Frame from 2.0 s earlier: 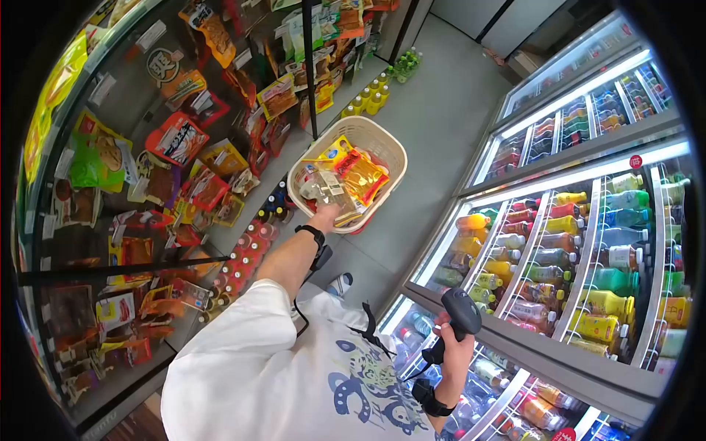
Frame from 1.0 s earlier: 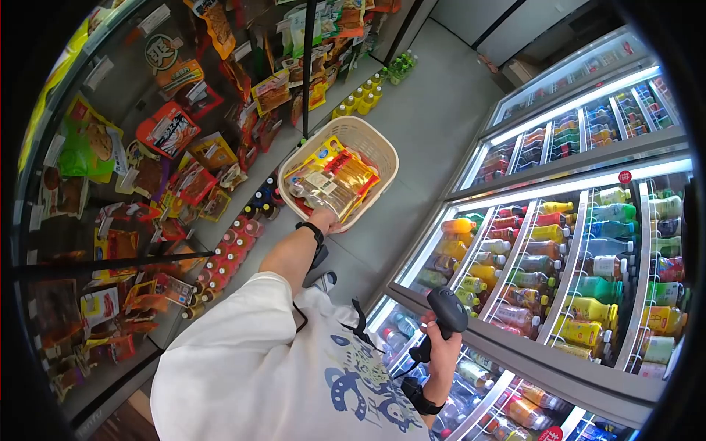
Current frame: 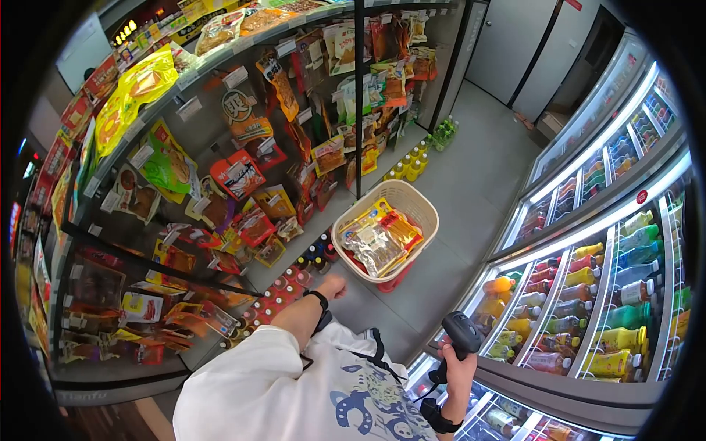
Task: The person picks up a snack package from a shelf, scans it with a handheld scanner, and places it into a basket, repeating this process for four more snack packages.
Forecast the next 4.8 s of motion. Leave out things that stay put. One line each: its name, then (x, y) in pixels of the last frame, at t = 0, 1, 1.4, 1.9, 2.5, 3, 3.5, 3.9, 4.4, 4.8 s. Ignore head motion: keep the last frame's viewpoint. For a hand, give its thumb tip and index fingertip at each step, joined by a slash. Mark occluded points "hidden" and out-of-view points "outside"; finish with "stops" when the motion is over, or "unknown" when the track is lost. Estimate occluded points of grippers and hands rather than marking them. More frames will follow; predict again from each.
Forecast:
black handheld barcode scanner: (461, 333) (428, 317) (428, 305) (497, 273) (533, 257) (541, 196) (522, 149) (523, 129) (513, 120) (507, 95)
beige plastic basket: (385, 232) (385, 232) (385, 232) (385, 230) (384, 231) (385, 228) (386, 226) (394, 221) (390, 205) (390, 205)
left hand: (345, 283)/(346, 286) (321, 291)/(323, 295) (336, 288)/(338, 292) (390, 276)/(383, 273) (391, 275)/(384, 275) (399, 268)/(394, 272) (408, 258)/(407, 263) (433, 236)/(434, 241) (439, 210)/(439, 216) (436, 132)/(434, 135)
right hand: (446, 345)/(451, 335) (411, 328)/(418, 317) (414, 318)/(419, 307) (487, 286)/(487, 282) (525, 264)/(524, 260) (536, 202)/(535, 200) (520, 156)/(519, 156) (523, 136)/(521, 136) (515, 125)/(513, 127) (507, 100)/(506, 101)

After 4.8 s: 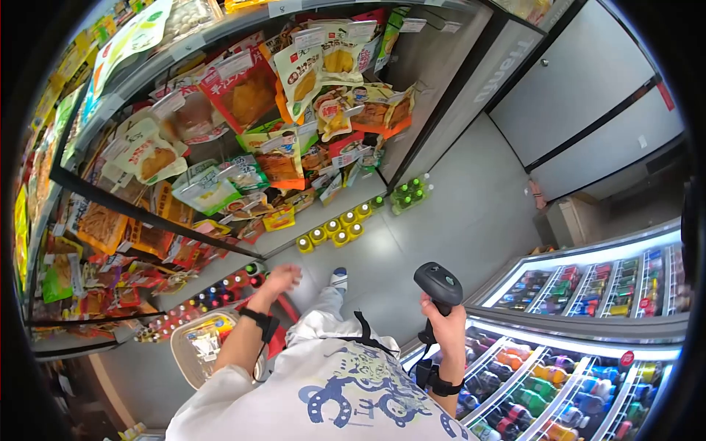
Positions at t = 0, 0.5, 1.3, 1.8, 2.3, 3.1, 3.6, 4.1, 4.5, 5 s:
black handheld barcode scanner: (439, 286) (444, 245) (479, 166) (487, 152) (482, 154) (472, 145) (473, 146) (471, 152) (469, 157) (450, 154)
cream chicken snack packet: (299, 77) (299, 77) (299, 77) (299, 77) (299, 77) (298, 73) (305, 72) (302, 75) (313, 81) (317, 79)
left hand: (299, 273)/(300, 272) (335, 203)/(335, 202) (341, 122)/(329, 118) (327, 124)/(309, 111) (341, 139)/(326, 132) (305, 112)/(295, 108) (299, 100)/(285, 102) (291, 103)/(287, 107) stops
right hand: (425, 302)/(427, 297) (434, 258)/(434, 255) (476, 177)/(475, 178) (485, 164)/(483, 162) (480, 166)/(477, 163) (470, 158)/(466, 154) (472, 158)/(468, 156) (472, 165)/(469, 163) (470, 170)/(467, 168) (452, 169)/(449, 167)

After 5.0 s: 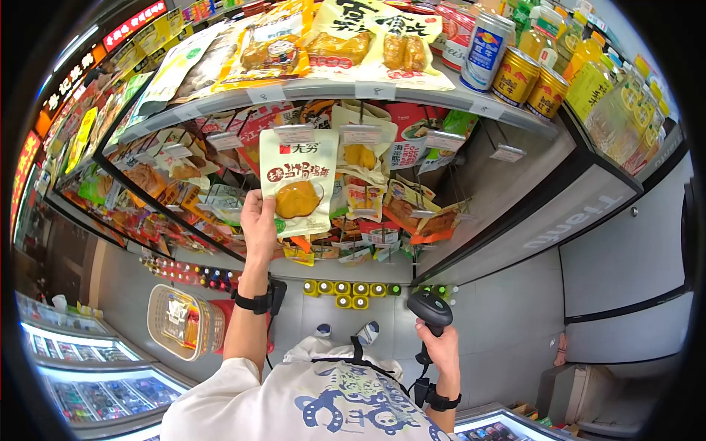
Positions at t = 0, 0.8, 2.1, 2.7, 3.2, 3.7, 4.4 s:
black handheld barcode scanner: (430, 310) (361, 326) (329, 310) (239, 374) (219, 382) (234, 381) (230, 388)
cream chicken snack packet: (298, 182) (271, 228) (247, 293) (202, 345) (188, 368) (188, 367) (194, 383)
left hand: (270, 196)/(273, 195) (230, 239)/(233, 237) (212, 328)/(215, 323) (180, 380)/(182, 374) (171, 400)/(170, 390) (173, 398)/(170, 386) (176, 413)/(169, 392)
right hand: (419, 328)/(422, 321) (348, 343)/(356, 340) (327, 333)/(323, 320) (244, 391)/(238, 376) (228, 398)/(220, 386) (241, 397)/(233, 383) (238, 404)/(231, 392)

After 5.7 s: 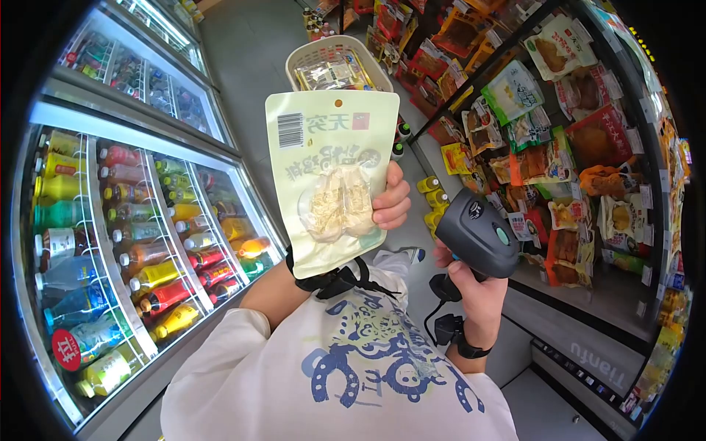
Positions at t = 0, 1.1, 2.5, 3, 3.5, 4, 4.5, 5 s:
black handheld barcode scanner: (477, 237) (448, 248) (483, 166) (489, 137) (470, 126) (442, 111) (442, 124) (441, 136)
cream chicken snack packet: (333, 180) (367, 195) (351, 146) (343, 100) (352, 106) (359, 115) (359, 117) (356, 109)
left hand: (348, 165)/(394, 182) (368, 189)/(402, 214) (340, 147)/(355, 148) (327, 91)/(330, 97) (346, 94)/(345, 93) (339, 112)/(345, 109) (350, 126)/(342, 121) (337, 109)/(336, 108)
right hand: (450, 262)/(453, 235) (438, 275)/(453, 238) (484, 185)/(493, 177) (489, 152)/(499, 151) (460, 131)/(472, 133) (431, 116)/(447, 120) unknown

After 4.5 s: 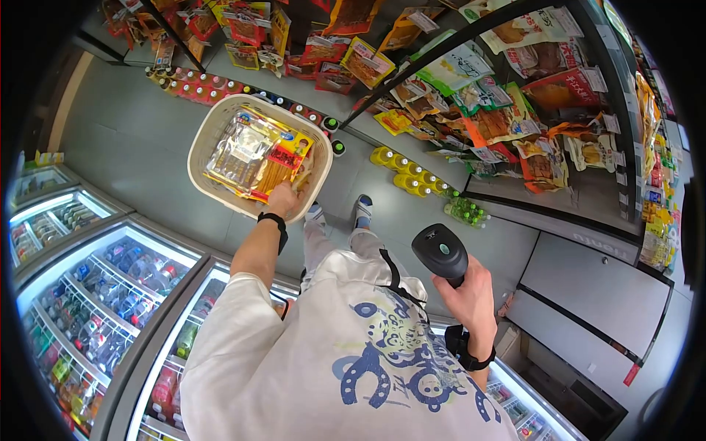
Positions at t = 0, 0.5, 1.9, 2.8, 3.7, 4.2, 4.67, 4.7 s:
black handheld barcode scanner: (447, 243) (450, 251) (469, 234) (389, 300) (366, 221) (305, 259) (296, 259) (296, 257)
left hand: (303, 192)/(288, 188) (276, 184)/(274, 182) (319, 258)/(310, 251) (291, 285)/(294, 286) (261, 244)/(257, 235) (247, 223)/(251, 217) (238, 222)/(243, 215) (236, 223)/(241, 216)

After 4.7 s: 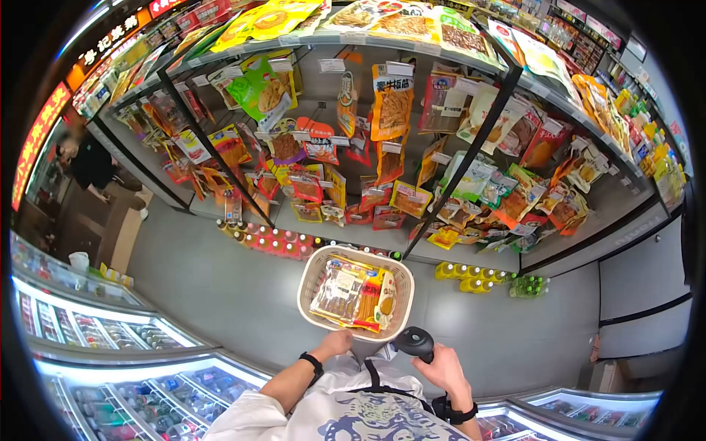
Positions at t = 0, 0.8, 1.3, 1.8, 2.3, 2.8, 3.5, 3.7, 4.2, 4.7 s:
black handheld barcode scanner: (415, 343) (367, 326) (309, 316) (284, 290) (237, 224) (225, 196) (241, 155) (233, 151) (214, 153) (223, 146)
left hand: (348, 343)/(350, 338) (312, 330)/(317, 329) (270, 297)/(274, 297) (239, 291)/(242, 289) (232, 253)/(235, 256) (228, 220)/(232, 222) (201, 125)/(208, 117) (177, 105)/(179, 94) (159, 88)/(156, 81) (182, 74)/(183, 60)
right hand: (415, 360)/(427, 356) (357, 341)/(369, 342) (297, 328)/(311, 330) (277, 303)/(291, 301) (222, 232)/(233, 236) (213, 203)/(222, 206) (230, 162)/(240, 163) (222, 158)/(230, 159) (204, 159)/(210, 160) (213, 154)/(222, 150)

